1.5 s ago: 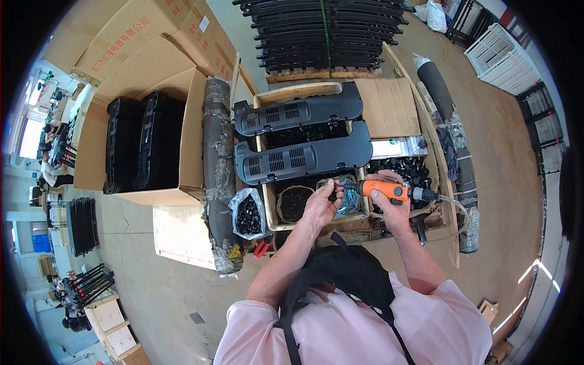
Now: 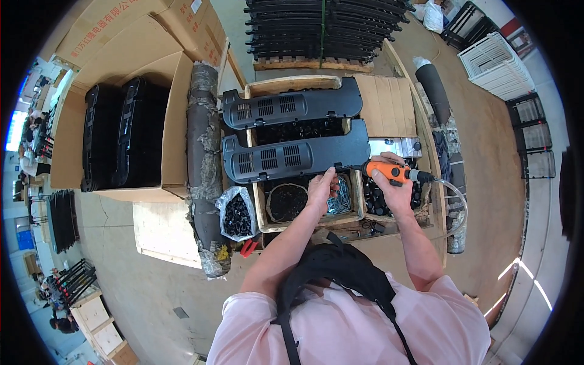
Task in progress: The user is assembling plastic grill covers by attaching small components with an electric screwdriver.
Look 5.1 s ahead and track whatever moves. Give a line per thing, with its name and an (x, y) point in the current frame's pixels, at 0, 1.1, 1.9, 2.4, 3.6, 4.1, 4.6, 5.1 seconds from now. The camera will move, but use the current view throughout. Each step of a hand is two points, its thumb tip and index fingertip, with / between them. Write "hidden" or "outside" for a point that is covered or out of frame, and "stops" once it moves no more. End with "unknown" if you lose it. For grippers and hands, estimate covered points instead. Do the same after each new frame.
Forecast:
orange electric screwdriver: (391, 172) (374, 167) (391, 172) (387, 175) (377, 180) (374, 183) (378, 174) (374, 167)
left hand: (332, 169)/(335, 176) (333, 168)/(336, 175) (324, 178)/(331, 181) (324, 180)/(331, 182) (321, 175)/(332, 179) (320, 176)/(332, 177) (321, 174)/(333, 182) (322, 165)/(327, 175)
right hand: (374, 174)/(383, 156) (360, 173)/(362, 157) (378, 177)/(383, 155) (375, 180)/(380, 160) (366, 184)/(370, 163) (359, 189)/(365, 167) (362, 178)/(370, 158) (359, 172)/(365, 152)

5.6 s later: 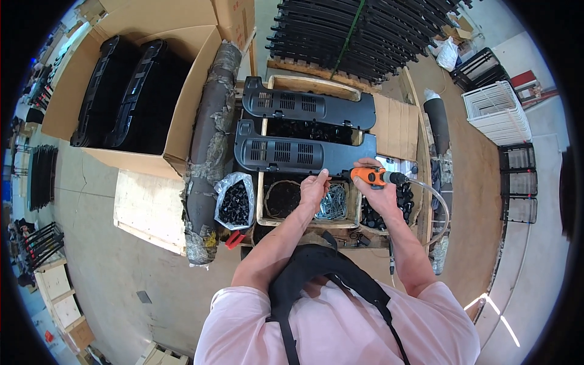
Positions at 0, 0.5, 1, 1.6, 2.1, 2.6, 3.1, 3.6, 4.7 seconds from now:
orange electric screwdriver: (370, 175) (368, 173) (386, 181) (365, 188) (347, 192) (341, 190) (344, 191) (339, 200) (320, 168)
handful of small black screws: hidden hidden (315, 195) (298, 205) (289, 202) (289, 200) hidden hidden hidden
left hand: (326, 170)/(329, 180) (327, 169)/(330, 179) (316, 181)/(322, 182) (297, 191)/(305, 187) (288, 186)/(296, 184) (290, 185)/(296, 183) (293, 187)/(298, 184) (296, 188)/(302, 187) (276, 162)/(292, 172)
right hand: (357, 180)/(362, 163) (354, 179)/(358, 161) (370, 184)/(376, 163) (353, 192)/(356, 170) (333, 196)/(339, 174) (326, 194)/(333, 172) (329, 195)/(335, 174) (323, 207)/(325, 184) (303, 174)/(309, 152)

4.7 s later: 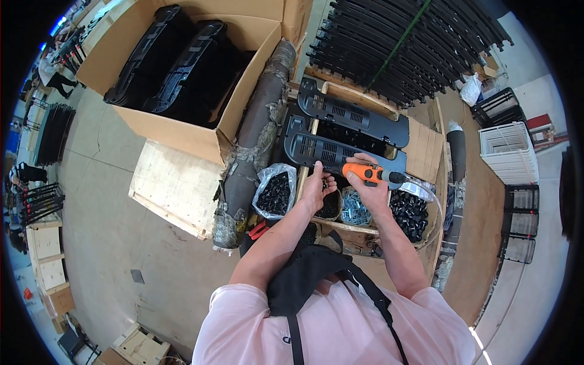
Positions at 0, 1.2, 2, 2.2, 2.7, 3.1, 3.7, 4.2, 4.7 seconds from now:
orange electric screwdriver: (365, 172) (349, 170) (351, 173) (367, 171) (375, 182) (372, 185) (368, 180) (353, 168) (343, 167)
left hand: (317, 162)/(330, 175) (318, 163)/(330, 174) (316, 168)/(328, 180) (321, 176)/(330, 179) (324, 178)/(327, 181) (320, 175)/(325, 179) (321, 175)/(329, 178) (325, 171)/(332, 177) (325, 170)/(333, 177)
right hand: (349, 175)/(357, 157) (336, 176)/(337, 158) (340, 180)/(338, 159) (350, 176)/(353, 154) (362, 186)/(367, 165) (359, 188)/(365, 169) (352, 183)/(359, 163) (338, 172)/(344, 152) (329, 172)/(332, 154)

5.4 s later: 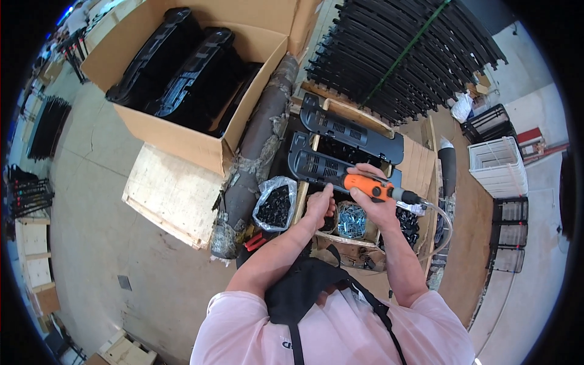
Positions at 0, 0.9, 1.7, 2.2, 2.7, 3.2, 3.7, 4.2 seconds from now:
orange electric screwdriver: (370, 187) (414, 234) (391, 200) (407, 213) (411, 216) (416, 205) stops
black plastic vented grill cover: (344, 171) (349, 179) (340, 196) (344, 208) stops
black plastic vented grill cover: (352, 132) (352, 132) (352, 132) (354, 135) (353, 149) stops
left hand: (329, 186)/(334, 198) (357, 197)/(361, 202) (340, 188)/(338, 179) (339, 148)/(343, 152) (335, 157)/(339, 161) (363, 186)/(366, 190) (366, 181)/(369, 186) (370, 182)/(375, 187)
right hand: (352, 193)/(358, 169) (407, 230)/(415, 218) (383, 198)/(393, 188) (399, 210)/(408, 199) (402, 213)/(410, 202) (408, 204)/(414, 191) stops

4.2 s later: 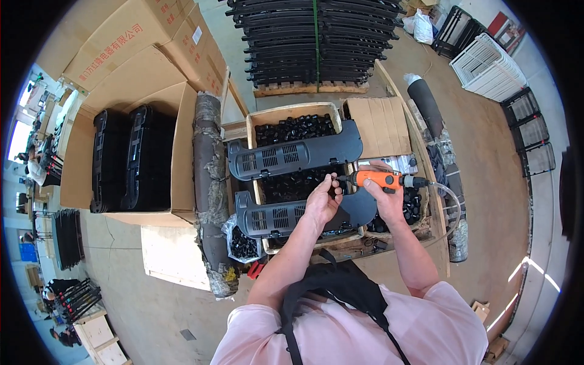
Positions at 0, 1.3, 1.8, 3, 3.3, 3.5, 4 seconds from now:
orange electric screwdriver: (380, 180) (363, 156) (367, 161) (382, 167) (375, 171) (373, 172) (375, 167)
left hand: (327, 174)/(335, 176) (331, 164)/(327, 174) (336, 164)/(335, 174) (330, 172)/(336, 172) stops
right hand: (367, 183)/(372, 163) (351, 163)/(352, 151) (354, 169)/(352, 151) (370, 170)/(374, 152) (362, 175)/(366, 155) (360, 176)/(365, 156) (361, 169)/(367, 151)

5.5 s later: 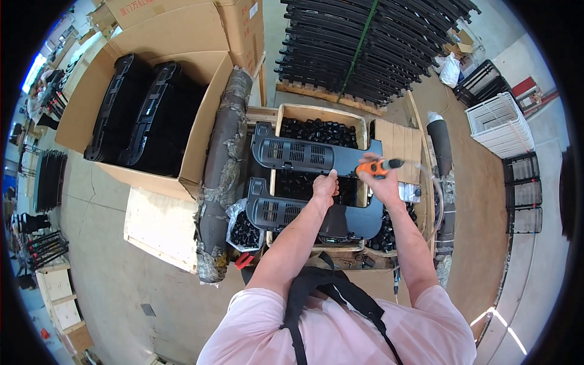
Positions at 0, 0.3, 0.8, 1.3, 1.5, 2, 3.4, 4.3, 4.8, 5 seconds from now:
orange electric screwdriver: (374, 168) (387, 166) (372, 172) (364, 173) (361, 173) (355, 169) (342, 162) (324, 162) (313, 161) (315, 158)
handful of small black screws: hidden hidden (320, 192) (316, 192) (315, 192) (309, 189) (303, 190) hidden hidden hidden
left hand: (335, 170)/(336, 179) (333, 174)/(337, 181) (318, 175)/(325, 180) (314, 178)/(320, 177) (313, 180)/(319, 177) (307, 174)/(312, 173) (300, 178)/(304, 176) (290, 161)/(301, 173) stops
right hand: (362, 174)/(365, 157) (375, 169)/(380, 152) (360, 175)/(364, 155) (352, 176)/(356, 156) (350, 177)/(353, 157) (343, 173)/(346, 153) (329, 165)/(333, 147) (309, 168)/(313, 149) (301, 169)/(300, 151) (302, 167)/(301, 144)

